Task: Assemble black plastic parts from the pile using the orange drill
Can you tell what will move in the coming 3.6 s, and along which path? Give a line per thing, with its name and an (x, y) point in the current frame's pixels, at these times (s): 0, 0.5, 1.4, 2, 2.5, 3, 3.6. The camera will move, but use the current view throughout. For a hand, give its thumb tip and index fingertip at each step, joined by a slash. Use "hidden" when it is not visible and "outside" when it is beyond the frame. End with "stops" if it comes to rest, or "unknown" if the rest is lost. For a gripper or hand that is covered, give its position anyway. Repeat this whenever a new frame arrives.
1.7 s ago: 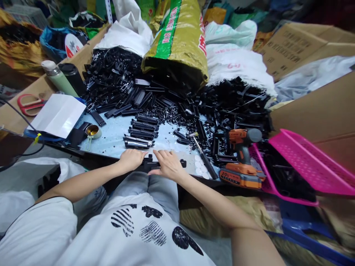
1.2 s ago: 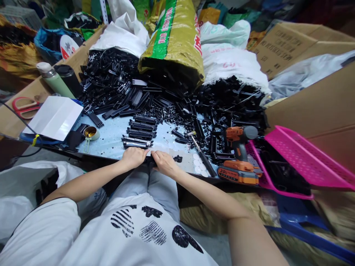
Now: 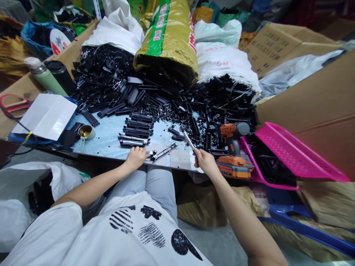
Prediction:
small hammer with black grip: (191, 146) (195, 148) (195, 148) (194, 144) (176, 156) (189, 145) (190, 149)
black hinged plastic assembly: (158, 154) (152, 157) (154, 153) (159, 149) (158, 150) (158, 154) (150, 189)
left hand: (149, 154)/(144, 151) (145, 149)/(137, 153) (149, 147)/(142, 150) (147, 152)/(152, 148) (148, 153)/(152, 147) (151, 151)/(143, 152) (132, 186)/(141, 187)
right hand: (193, 150)/(192, 156) (160, 163)/(168, 158) (158, 157)/(158, 146) (193, 147)/(194, 149) (180, 162)/(181, 169) (180, 150)/(183, 147) (173, 183)/(158, 176)

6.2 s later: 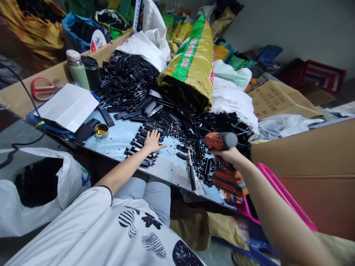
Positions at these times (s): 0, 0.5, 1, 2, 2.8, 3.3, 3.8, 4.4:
orange cordless drill: (226, 164) (170, 114) (166, 120) (156, 137) (179, 130) (191, 127) (192, 133) hidden
left hand: (166, 144)/(159, 133) (166, 147)/(160, 134) (166, 147)/(160, 133) (162, 157)/(156, 144) (157, 165)/(155, 150) (148, 167)/(150, 153) (149, 166)/(149, 151) (148, 165)/(146, 149)
right hand: (213, 155)/(217, 156) (161, 120)/(162, 120) unknown

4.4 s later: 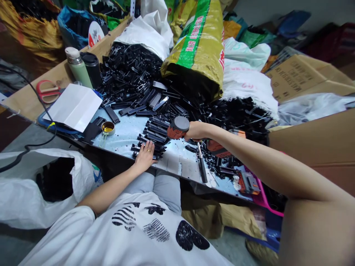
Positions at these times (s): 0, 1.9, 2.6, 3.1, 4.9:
bunch of black plastic assemblies: (153, 139) (153, 139) (154, 140) (152, 151) hidden
left hand: (156, 161)/(154, 145) (161, 159)/(160, 157) (151, 161)/(151, 162) (152, 155)/(149, 154) (159, 170)/(157, 171)

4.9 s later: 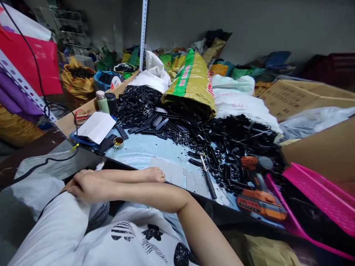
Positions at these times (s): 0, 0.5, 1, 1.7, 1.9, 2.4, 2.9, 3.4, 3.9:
black plastic channel piece: hidden hidden hidden hidden hidden (156, 117) (156, 164) (150, 157) (161, 158)
short black plastic strip: hidden hidden hidden hidden hidden (161, 124) (156, 138) (178, 153) (171, 168)

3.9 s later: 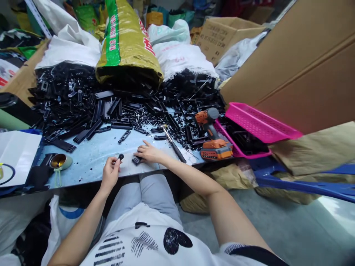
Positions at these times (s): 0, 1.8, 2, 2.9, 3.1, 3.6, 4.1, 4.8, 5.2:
black plastic channel piece: (119, 158) (139, 158) (139, 159) (128, 162) (128, 163) (127, 164) (133, 159) (133, 159) (130, 161)
thin black plastic bar: hidden hidden (178, 109) (148, 164) (148, 165) (146, 164) (149, 162) (152, 165) (152, 165)
short black plastic strip: (137, 160) hidden hidden hidden hidden hidden (128, 168) stops
left hand: (121, 159)/(119, 160) (133, 162)/(141, 156) (133, 162)/(140, 156) (140, 162)/(141, 156) (146, 173)/(140, 158) (143, 172)/(139, 163) (149, 122)/(151, 122) (134, 133)/(132, 132) (117, 158)/(116, 159)
right hand: (140, 160)/(134, 154) (176, 111)/(179, 108) (176, 113)/(179, 106) (150, 167)/(151, 163) (148, 168)/(150, 164) (147, 168)/(149, 164) (151, 162)/(152, 157) (156, 120)/(160, 119) (153, 124)/(153, 122)

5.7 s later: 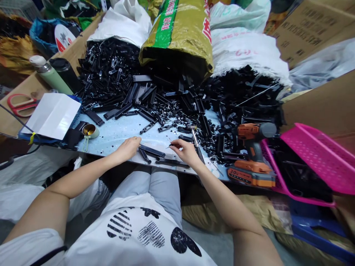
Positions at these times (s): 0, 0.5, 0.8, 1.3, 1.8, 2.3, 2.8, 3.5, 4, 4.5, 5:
black plastic channel piece: (151, 151) (153, 151) (159, 157) (155, 166) (157, 169) (151, 127) (148, 125) stops
thin black plastic bar: (172, 163) (172, 163) (174, 162) (169, 169) hidden hidden hidden hidden hidden hidden hidden
black plastic channel piece: hidden hidden hidden hidden hidden (152, 101) (163, 145) (157, 143) (160, 141) (157, 151) (160, 154)
short black plastic strip: hidden hidden hidden hidden hidden hidden (134, 126) (148, 146) (153, 143) (146, 147) hidden
left hand: (139, 144)/(140, 145) (144, 151)/(147, 147) (160, 164)/(161, 152) (155, 158)/(149, 160) (151, 176)/(158, 155) (144, 122)/(144, 117) (135, 129)/(134, 124) (152, 145)/(154, 138) (155, 144)/(158, 135) (149, 147)/(150, 136) (154, 151)/(159, 149)
right hand: (171, 146)/(170, 144) (167, 153)/(165, 154) (165, 162)/(163, 154) (172, 173)/(177, 168) (148, 142)/(142, 137) (153, 106)/(154, 107) (165, 149)/(167, 141) (158, 149)/(156, 137) (161, 148)/(161, 134) (168, 134)/(168, 127) (219, 94)/(217, 97)

